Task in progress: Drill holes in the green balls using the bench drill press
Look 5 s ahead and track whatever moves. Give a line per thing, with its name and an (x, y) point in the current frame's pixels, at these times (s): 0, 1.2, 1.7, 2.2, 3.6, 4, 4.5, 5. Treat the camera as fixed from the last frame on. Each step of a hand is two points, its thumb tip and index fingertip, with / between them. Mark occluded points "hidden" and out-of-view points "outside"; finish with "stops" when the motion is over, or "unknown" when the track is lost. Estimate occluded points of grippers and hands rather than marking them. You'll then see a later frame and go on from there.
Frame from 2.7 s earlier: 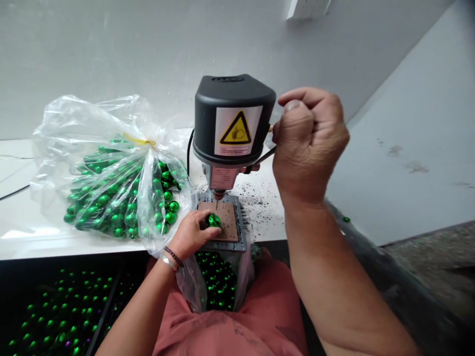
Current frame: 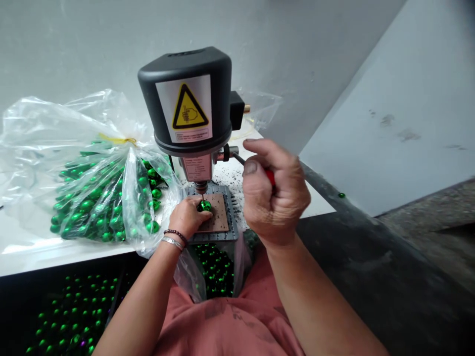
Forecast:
drill press feed lever with red grip: (248, 166) (240, 142) (239, 143) (242, 144) (242, 168) (238, 169) (238, 141) (236, 134)
shiny green ball: (205, 207) (202, 218) hidden hidden hidden hidden hidden hidden
shiny green ball: hidden hidden (184, 224) (194, 209) (205, 207) (205, 207) (204, 208) hidden
left hand: (209, 212)/(207, 206) (208, 226)/(205, 220) (179, 201)/(187, 213) (201, 211)/(198, 203) (211, 212)/(208, 200) (210, 213)/(208, 200) (209, 214)/(206, 203) (173, 207)/(172, 199)
right hand: (251, 169)/(249, 141) (261, 80)/(241, 80) (261, 87)/(242, 88) (263, 85)/(244, 93) (246, 175)/(249, 156) (244, 187)/(246, 170) (256, 104)/(243, 94) (255, 78)/(239, 80)

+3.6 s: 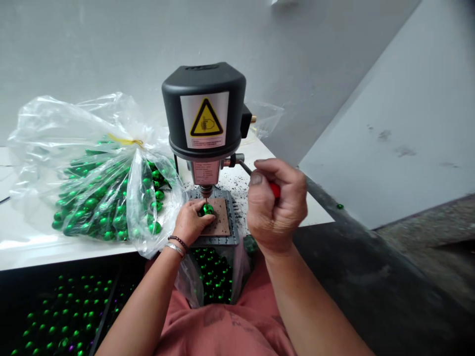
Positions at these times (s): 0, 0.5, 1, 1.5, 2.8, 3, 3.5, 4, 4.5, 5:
drill press feed lever with red grip: (251, 174) (246, 175) (248, 149) (246, 143) (246, 146) (246, 146) (247, 148) (252, 150) (258, 152) (257, 155)
shiny green ball: hidden hidden hidden hidden (148, 195) (142, 192) (160, 194) (192, 207) (205, 210) (206, 210)
left hand: (213, 216)/(211, 203) (213, 216)/(210, 204) (211, 217)/(209, 206) (177, 209)/(175, 200) (156, 195)/(147, 188) (151, 191)/(141, 184) (157, 190)/(168, 192) (198, 211)/(196, 205) (208, 215)/(205, 203) (209, 216)/(207, 209)
right hand: (253, 181)/(258, 163) (251, 193)/(254, 177) (267, 117)/(256, 107) (267, 94)/(252, 95) (269, 105)/(254, 107) (268, 106)/(255, 109) (271, 110)/(256, 116) (276, 111)/(260, 118) (278, 107)/(263, 116) (275, 133)/(263, 125)

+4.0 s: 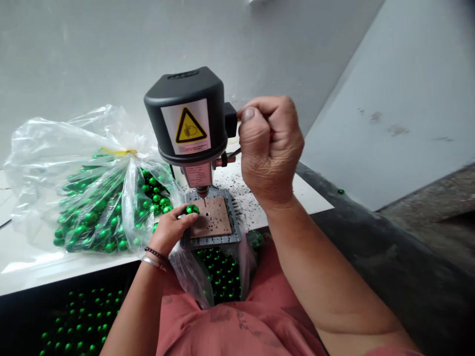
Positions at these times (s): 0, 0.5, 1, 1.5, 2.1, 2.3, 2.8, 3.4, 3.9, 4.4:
drill press feed lever with red grip: (237, 151) (243, 153) (242, 156) (242, 162) (240, 175) (239, 175) (236, 174) (233, 148) stops
shiny green ball: (191, 211) (205, 212) (206, 212) (207, 211) (207, 212) (207, 212) (207, 212) (211, 244) hidden hidden
left hand: (198, 214)/(195, 208) (208, 217)/(205, 205) (209, 218)/(207, 211) (210, 218)/(206, 216) (210, 218)/(205, 217) (210, 217)/(205, 216) (210, 218)/(207, 215) (207, 236)/(205, 226) (202, 228)/(198, 213) (199, 220)/(194, 210)
right hand: (254, 113)/(241, 120) (255, 108)/(243, 118) (255, 133)/(244, 127) (248, 151)/(242, 139) (246, 182)/(244, 167) (246, 186)/(244, 172) (246, 188)/(242, 175) (245, 91)/(235, 98) (245, 91)/(235, 102) (246, 89)/(234, 103)

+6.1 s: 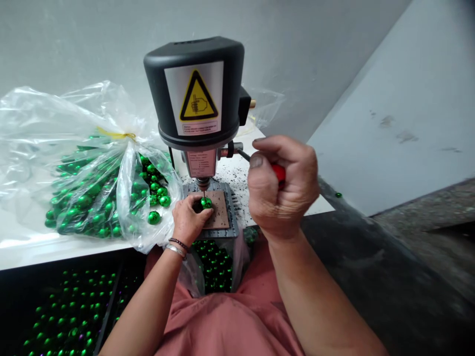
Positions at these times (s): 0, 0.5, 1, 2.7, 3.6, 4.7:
drill press feed lever with red grip: (250, 160) (249, 167) (245, 170) (245, 137) (254, 140) (250, 163)
right hand: (254, 163)/(255, 144) (252, 178)/(255, 161) (249, 188)/(249, 175) (270, 68)/(254, 87) (273, 78)/(260, 95) (251, 174)/(253, 149)

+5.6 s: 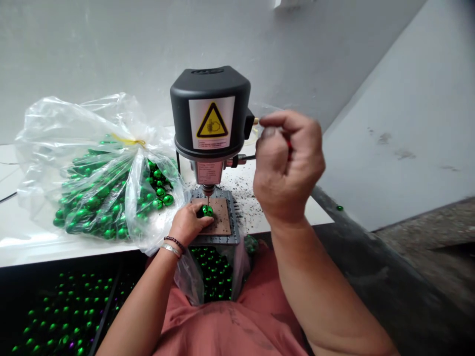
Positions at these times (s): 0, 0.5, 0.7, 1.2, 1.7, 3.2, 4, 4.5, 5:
drill press feed lever with red grip: (254, 157) (253, 158) (253, 158) (257, 159) (259, 159) (252, 176) (251, 150) stops
shiny green ball: hidden (184, 237) (190, 223) (201, 216) (202, 209) (210, 210) (207, 212) hidden hidden
shiny green ball: (168, 200) (168, 200) (168, 200) (168, 200) (168, 200) (168, 200) (168, 200) (168, 200) (164, 210)
left hand: (212, 219)/(208, 210) (190, 208)/(199, 216) (182, 203)/(191, 213) (206, 218)/(204, 216) (210, 212)/(207, 204) (214, 215)/(209, 203) (211, 219)/(207, 204) (167, 197)/(165, 191) (165, 192)/(168, 193)
right hand: (271, 140)/(261, 127) (273, 125)/(261, 120) (274, 128)/(259, 126) (276, 132)/(262, 131) (277, 135)/(263, 134) (254, 187)/(258, 173) (268, 106)/(258, 105) (267, 109)/(257, 113) (268, 103)/(259, 109)

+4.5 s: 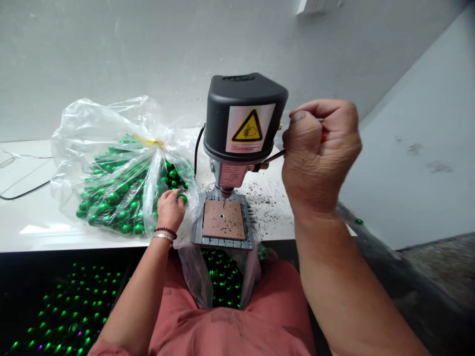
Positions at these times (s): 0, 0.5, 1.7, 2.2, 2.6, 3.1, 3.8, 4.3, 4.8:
drill press feed lever with red grip: (279, 154) (280, 153) (278, 149) (277, 150) (280, 149) (280, 149) (279, 150) (288, 155) (284, 176)
shiny green ball: hidden (178, 195) (220, 210) (220, 215) (216, 211) (221, 210) stops
shiny green ball: (182, 200) (179, 210) hidden hidden hidden hidden hidden hidden hidden
left hand: (182, 197)/(180, 191) (182, 192)/(184, 193) (225, 216)/(219, 203) (223, 219)/(218, 210) (221, 215)/(218, 209) (224, 217)/(221, 204) (228, 215)/(223, 204) (229, 217)/(223, 211) (228, 217)/(224, 211)
right hand: (303, 116)/(291, 119) (304, 110)/(293, 115) (300, 86)/(294, 104) (300, 88)/(295, 104) (302, 84)/(298, 103) (301, 84)/(298, 103) (300, 87)/(298, 105) (311, 112)/(292, 115) (287, 182)/(288, 165)

